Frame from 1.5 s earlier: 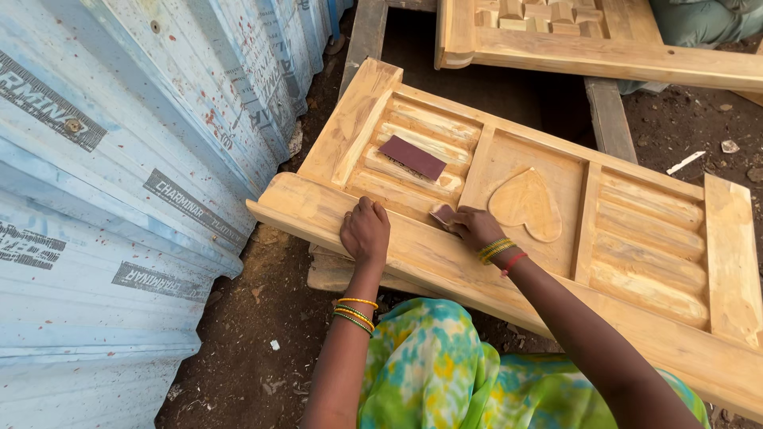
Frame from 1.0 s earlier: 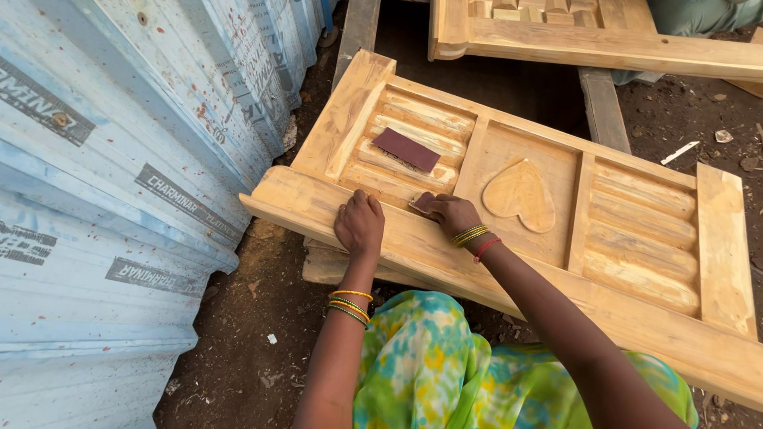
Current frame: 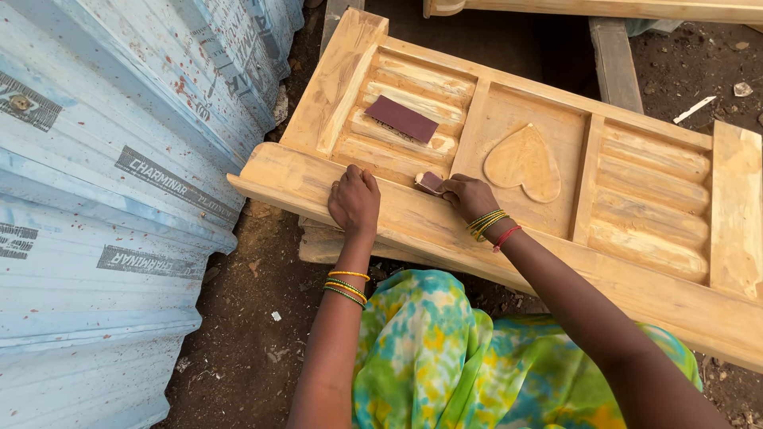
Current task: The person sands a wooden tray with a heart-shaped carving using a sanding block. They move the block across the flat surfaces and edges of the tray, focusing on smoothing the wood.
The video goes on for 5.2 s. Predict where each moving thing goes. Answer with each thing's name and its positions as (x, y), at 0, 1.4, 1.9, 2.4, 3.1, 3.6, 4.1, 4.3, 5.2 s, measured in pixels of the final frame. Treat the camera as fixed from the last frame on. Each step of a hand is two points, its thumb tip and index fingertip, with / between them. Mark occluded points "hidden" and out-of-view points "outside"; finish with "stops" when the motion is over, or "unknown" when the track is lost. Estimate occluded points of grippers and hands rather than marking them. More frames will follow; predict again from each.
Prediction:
small folded maroon sandpaper: (430, 182) (445, 170) (440, 171) (441, 186) (478, 114) (453, 176) (462, 146) (459, 158) (480, 97)
right hand: (440, 192)/(437, 189) (453, 182)/(451, 179) (452, 188)/(453, 183) (453, 198)/(450, 191) (479, 130)/(478, 129) (472, 194)/(458, 180) (477, 156)/(462, 148) (477, 179)/(462, 162) (482, 121)/(480, 99)

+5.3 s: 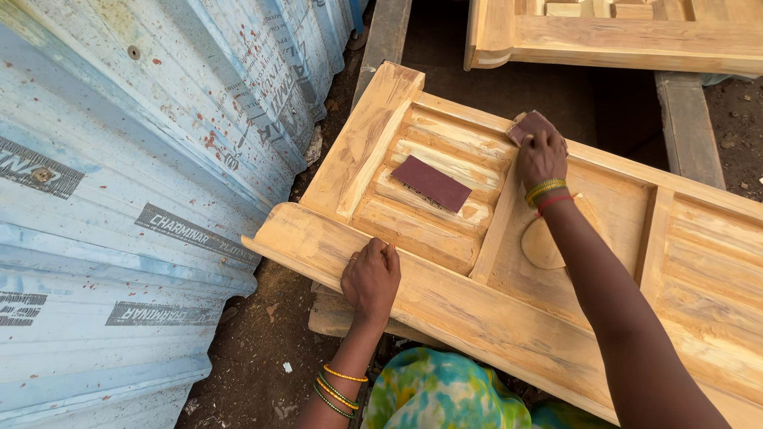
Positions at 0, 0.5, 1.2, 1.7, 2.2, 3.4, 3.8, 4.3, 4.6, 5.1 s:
small folded maroon sandpaper: (532, 129) (536, 129) (535, 122) (544, 119) (542, 122) (526, 115) (534, 116) (647, 160) (529, 136) (636, 156)
right hand: (525, 150)/(528, 146) (532, 155)/(533, 145) (530, 136)/(532, 141) (541, 136)/(541, 131) (543, 147)/(540, 135) (527, 148)/(527, 131) (522, 125)/(514, 114) (634, 166)/(640, 155) (522, 153)/(525, 148) (627, 155)/(635, 147)

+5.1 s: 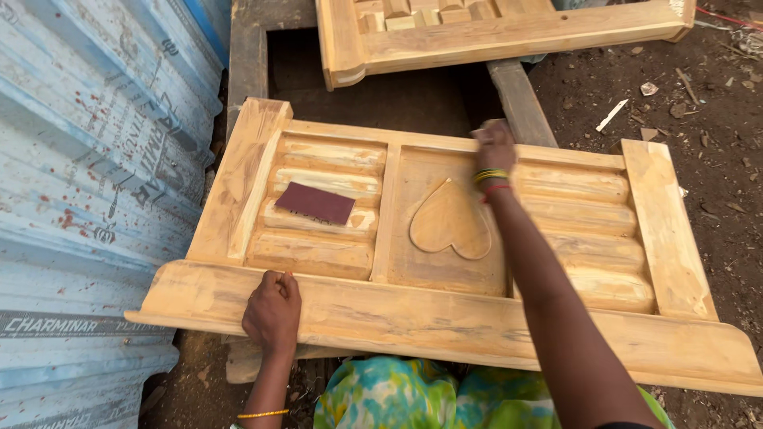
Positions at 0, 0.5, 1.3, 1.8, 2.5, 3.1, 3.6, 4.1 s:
small folded maroon sandpaper: (489, 130) (528, 140) (606, 152) (628, 163) (616, 198) (598, 269) (585, 289) (586, 298)
right hand: (482, 131)/(486, 123) (516, 141)/(529, 136) (599, 163)/(593, 160) (618, 169)/(610, 157) (616, 209)/(620, 218) (602, 286)/(609, 280) (597, 297)/(594, 290) (607, 305)/(603, 299)

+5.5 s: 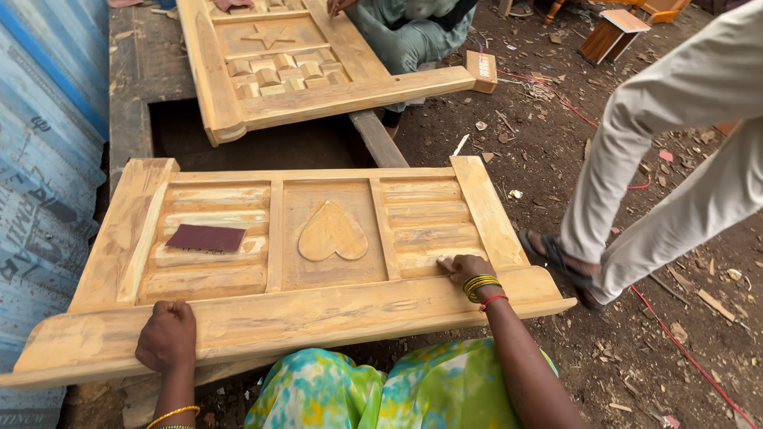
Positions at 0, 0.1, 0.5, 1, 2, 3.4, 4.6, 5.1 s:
small folded maroon sandpaper: (447, 263) (443, 259) (442, 242) (481, 215) (452, 214) (476, 189) (479, 194) (478, 185)
left hand: (179, 301)/(178, 317) (176, 300)/(175, 315) (193, 268)/(189, 275) (385, 253)/(381, 252) (372, 236)/(369, 235) (389, 241)/(379, 240) (398, 245)/(387, 244) (400, 247)/(390, 246)
right hand: (455, 266)/(460, 262) (451, 273)/(454, 267) (451, 253)/(452, 250) (479, 220)/(487, 219) (458, 218)/(451, 214) (475, 198)/(473, 195) (482, 206)/(476, 200) (481, 198)/(477, 190)

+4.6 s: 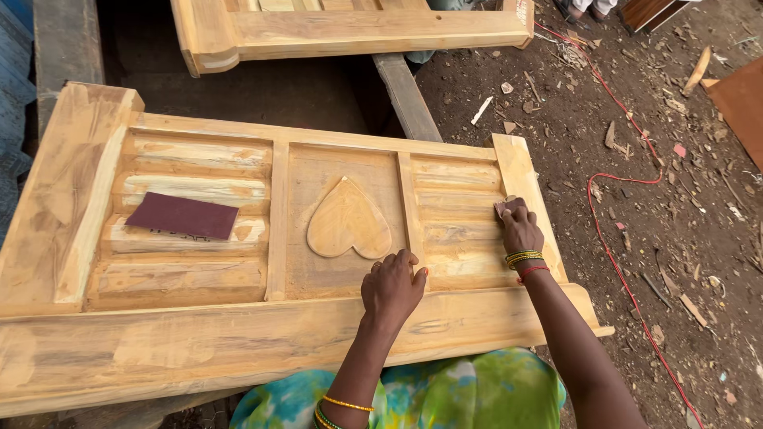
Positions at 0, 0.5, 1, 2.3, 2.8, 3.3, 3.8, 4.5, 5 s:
small folded maroon sandpaper: (509, 207) (510, 197) (507, 198) (509, 196) (514, 196) (523, 229) (526, 237) (523, 256) (507, 261)
right hand: (509, 223)/(503, 213) (510, 214)/(507, 202) (513, 216)/(508, 205) (515, 217)/(509, 206) (515, 213)/(507, 204) (526, 248)/(517, 232) (522, 252)/(510, 235) (530, 275)/(515, 262) (515, 288)/(496, 274)

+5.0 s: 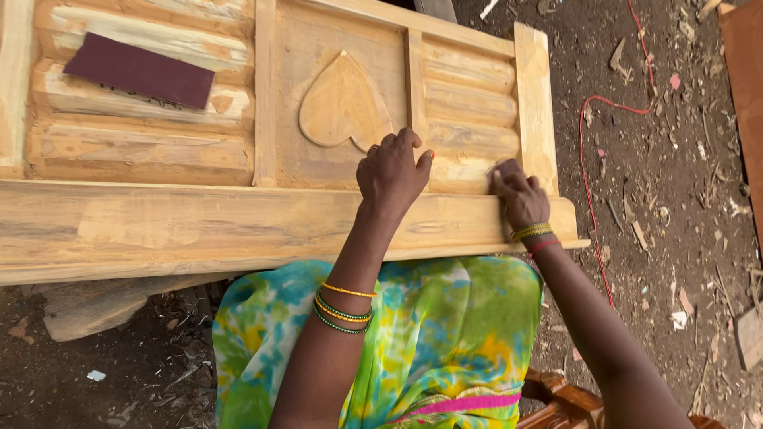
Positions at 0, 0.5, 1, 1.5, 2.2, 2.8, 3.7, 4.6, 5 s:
small folded maroon sandpaper: (507, 173) (527, 174) (508, 172) (494, 169) (462, 150) (462, 157) (404, 147) (450, 152) (467, 154)
left hand: (431, 158)/(412, 147) (433, 160)/(415, 150) (430, 155)/(412, 147) (447, 152)/(428, 141) (435, 169)/(420, 157) (404, 179)/(389, 167) (399, 185)/(390, 171) (188, 180)/(178, 188) (181, 175)/(138, 161)
right hand: (508, 201)/(493, 185) (505, 176)/(500, 170) (500, 176)/(494, 170) (495, 179)/(488, 174) (470, 169)/(470, 160) (472, 170)/(466, 166) (417, 161)/(416, 156) (442, 155)/(444, 157) (451, 155)/(459, 155)

